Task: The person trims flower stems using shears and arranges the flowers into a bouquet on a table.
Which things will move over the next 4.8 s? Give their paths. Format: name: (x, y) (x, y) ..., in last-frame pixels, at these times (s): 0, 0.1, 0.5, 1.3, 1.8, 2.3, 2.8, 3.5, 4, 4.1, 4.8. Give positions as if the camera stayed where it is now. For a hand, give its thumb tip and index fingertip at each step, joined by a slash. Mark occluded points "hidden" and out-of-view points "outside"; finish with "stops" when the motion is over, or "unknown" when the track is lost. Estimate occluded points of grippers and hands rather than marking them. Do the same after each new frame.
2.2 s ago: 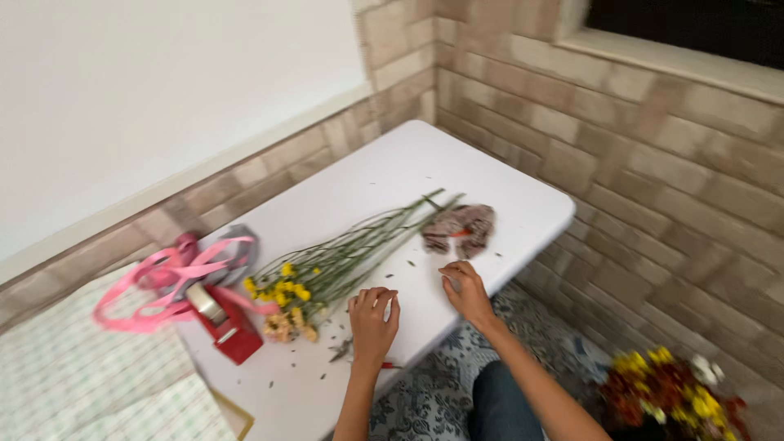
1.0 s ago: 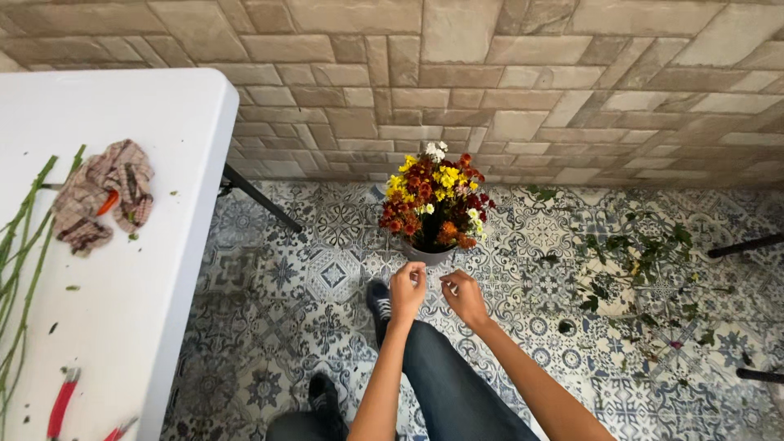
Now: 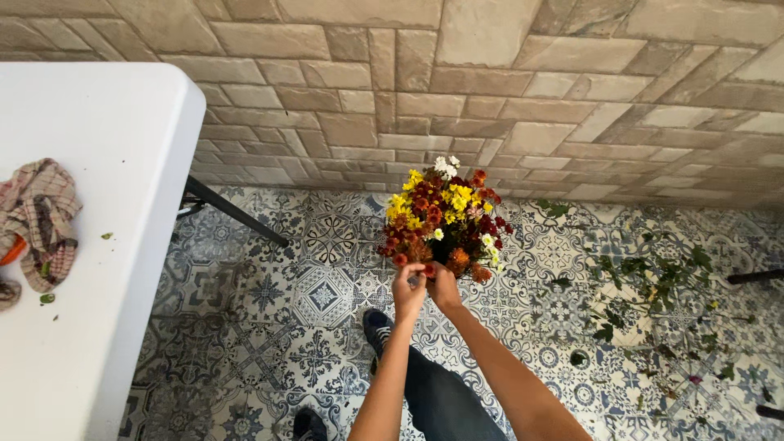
bunch of orange chrysanthemums: (463, 262) (463, 262) (463, 262) (463, 262) (463, 256) (462, 257) (458, 253) (458, 230) (459, 246) (460, 246) (451, 240)
left hand: (422, 271)/(421, 264) (420, 277)/(422, 268) (420, 283)/(411, 269) (428, 283)/(427, 275) (415, 282)/(414, 275) (420, 284)/(418, 273) (436, 289)/(426, 264) (464, 274)/(450, 266) (444, 271)/(428, 249) (453, 266)/(436, 243) (452, 221)/(457, 217)
right hand: (419, 275)/(422, 268) (420, 278)/(421, 270) (436, 274)/(435, 275) (445, 279)/(440, 274) (451, 272)/(444, 272) (463, 265)/(459, 263) (462, 265)/(463, 261) (463, 243)/(463, 238) (467, 251)/(465, 250) (460, 252)/(462, 248) (455, 274)/(463, 255)

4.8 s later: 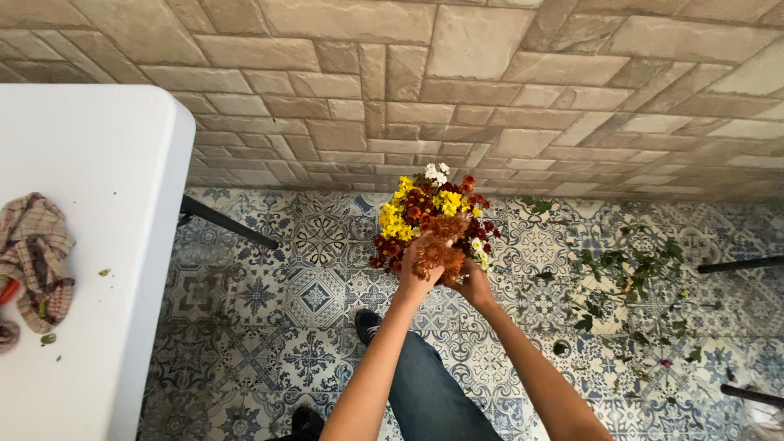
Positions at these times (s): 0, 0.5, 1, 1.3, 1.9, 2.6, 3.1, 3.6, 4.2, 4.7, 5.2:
bunch of orange chrysanthemums: (441, 254) (443, 252) (446, 263) (457, 263) (471, 252) (430, 251) (282, 365) outside outside outside outside
left hand: (443, 239)/(447, 235) (444, 248)/(444, 244) (433, 244)/(431, 252) (438, 246)/(433, 252) (459, 244)/(448, 278) (425, 257)/(431, 253) (271, 358)/(275, 384) outside outside outside outside
right hand: (445, 283)/(452, 264) (440, 276)/(441, 277) (458, 276)/(456, 276) (473, 267)/(471, 258) (483, 246)/(472, 244) (453, 241)/(438, 239) (289, 330)/(286, 347) outside outside outside outside

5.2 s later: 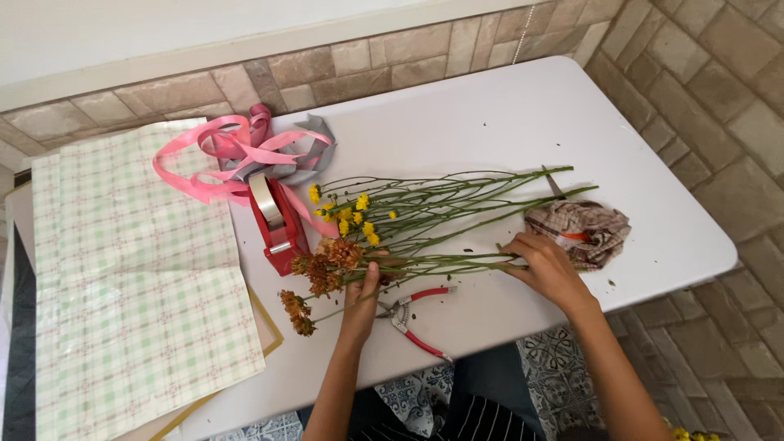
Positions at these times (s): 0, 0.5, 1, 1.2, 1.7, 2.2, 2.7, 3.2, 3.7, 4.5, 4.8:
bunch of orange chrysanthemums: (386, 268) (391, 265) (410, 264) (413, 265) (415, 266) (414, 266) (414, 268) (412, 266) (414, 264) (410, 267) (401, 270)
brown checked cloth: (581, 232) (581, 232) (581, 232) (574, 229) (598, 228) (557, 253) (572, 250) (587, 247) (582, 250) (620, 244) (626, 238)
left hand: (379, 247)/(391, 266) (383, 290)/(387, 284) (465, 259)/(465, 250) (467, 264)/(466, 258) (471, 261)/(462, 257) (474, 260)/(468, 257) (475, 257)/(470, 254) (470, 256)/(467, 254) (478, 255)/(474, 253) (471, 259)/(469, 256) (469, 261)/(467, 251)
right hand: (501, 266)/(501, 255) (505, 257)/(505, 250) (518, 271)/(524, 247) (587, 221)/(591, 202) (643, 201)/(638, 214) (520, 255)/(528, 259) (540, 247)/(554, 255) (578, 219)/(574, 244) (533, 250)/(541, 241) (631, 191)/(627, 213) (533, 265)/(542, 255)

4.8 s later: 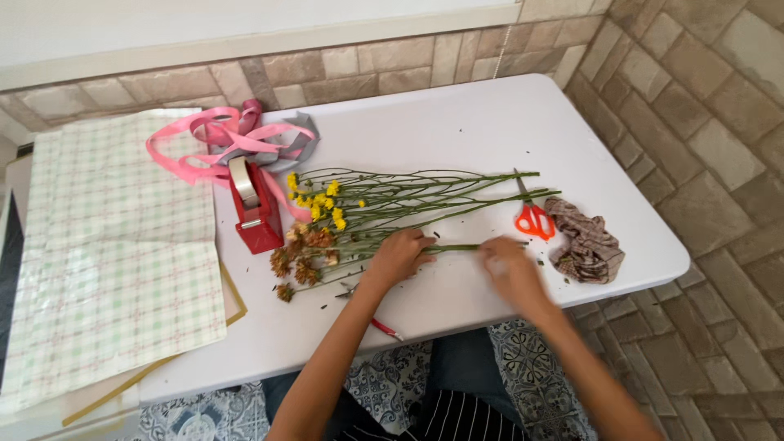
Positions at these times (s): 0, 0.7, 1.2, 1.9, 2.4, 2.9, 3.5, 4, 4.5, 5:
bunch of orange chrysanthemums: (368, 256) (370, 258) (374, 258) (381, 248) (379, 242) stops
red-handled pruning shears: (370, 306) (371, 301) (448, 286) (535, 258) (530, 251) (527, 246) (525, 248) (532, 250) (535, 251) (535, 256)
left hand: (431, 251)/(431, 242) (382, 263)/(380, 252) (430, 260)/(426, 245) (475, 251)/(477, 235) (477, 222)/(474, 222) (475, 225)/(475, 225) (472, 230)/(471, 233) (465, 223)/(470, 227) (478, 239)/(470, 235) (481, 227)/(472, 228)
right hand: (487, 256)/(495, 245) (374, 329)/(373, 286) (448, 311)/(444, 276) (534, 263)/(529, 250) (521, 263)/(526, 251) (516, 262)/(519, 250) (518, 262)/(521, 259) (523, 266)/(526, 259) (526, 265)/(525, 265) (522, 267)/(529, 265)

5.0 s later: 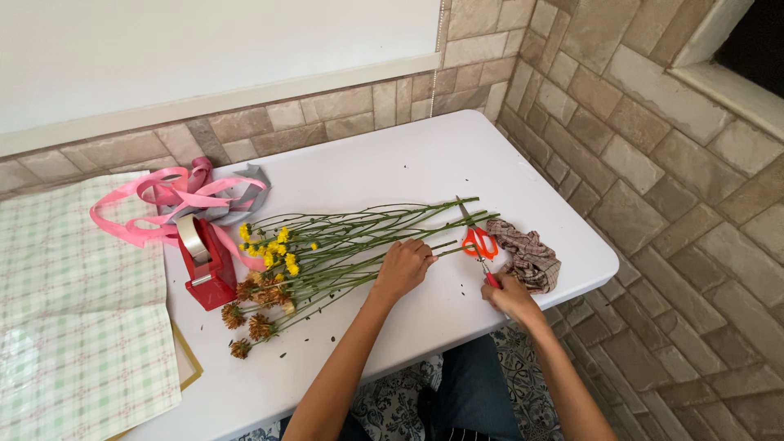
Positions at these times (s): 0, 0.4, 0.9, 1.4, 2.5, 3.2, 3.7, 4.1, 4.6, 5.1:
bunch of orange chrysanthemums: (334, 284) (336, 284) (336, 283) (335, 282) (331, 289) (355, 282) (351, 281) (349, 281) (345, 264) (331, 244)
red-handled pruning shears: (490, 277) (489, 274) (490, 275) (486, 277) (449, 299) (439, 293) (432, 288) stops
left hand: (435, 257)/(427, 258) (435, 258)/(430, 261) (435, 259)/(430, 262) (437, 260)/(430, 263) (404, 274)/(405, 261) (428, 262)/(431, 256) (396, 281)/(398, 264) (389, 278)/(395, 270) (397, 253)/(403, 245) (382, 241)/(391, 230)
right hand: (478, 289)/(486, 286) (482, 298)/(486, 282) (482, 290)/(485, 285) (478, 290)/(482, 287) (448, 317)/(448, 282) (438, 312)/(434, 278) (425, 268)/(418, 255) (415, 258)/(409, 257) (425, 233)/(422, 232) (409, 216)/(405, 216)

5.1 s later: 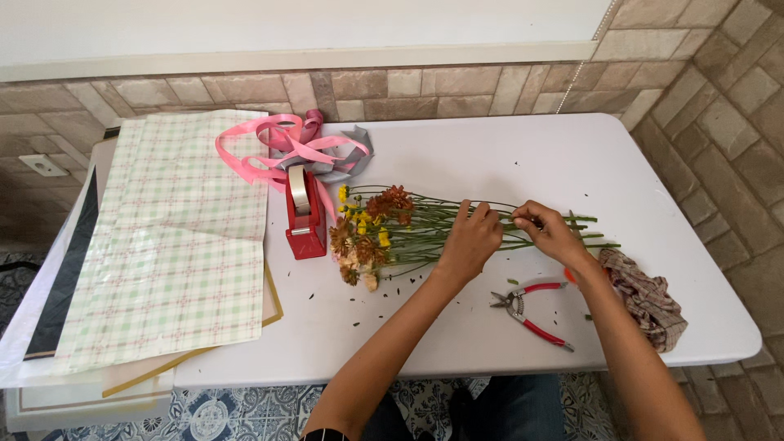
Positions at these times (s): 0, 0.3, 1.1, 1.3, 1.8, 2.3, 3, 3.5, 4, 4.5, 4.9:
left hand: (478, 239)/(493, 231) (464, 243)/(477, 235) (475, 245)/(483, 240) (475, 245)/(483, 241) (476, 242)/(483, 241) (475, 248)/(482, 236) (450, 259)/(442, 232) (444, 260)/(434, 230) (438, 236)/(433, 224) (425, 235)/(433, 226) (424, 237)/(433, 225)
right hand: (514, 220)/(510, 219) (499, 226)/(497, 226) (503, 214)/(497, 210) (500, 217)/(495, 213) (488, 228)/(483, 227) (483, 231)/(479, 228) (458, 232)/(449, 228) stops

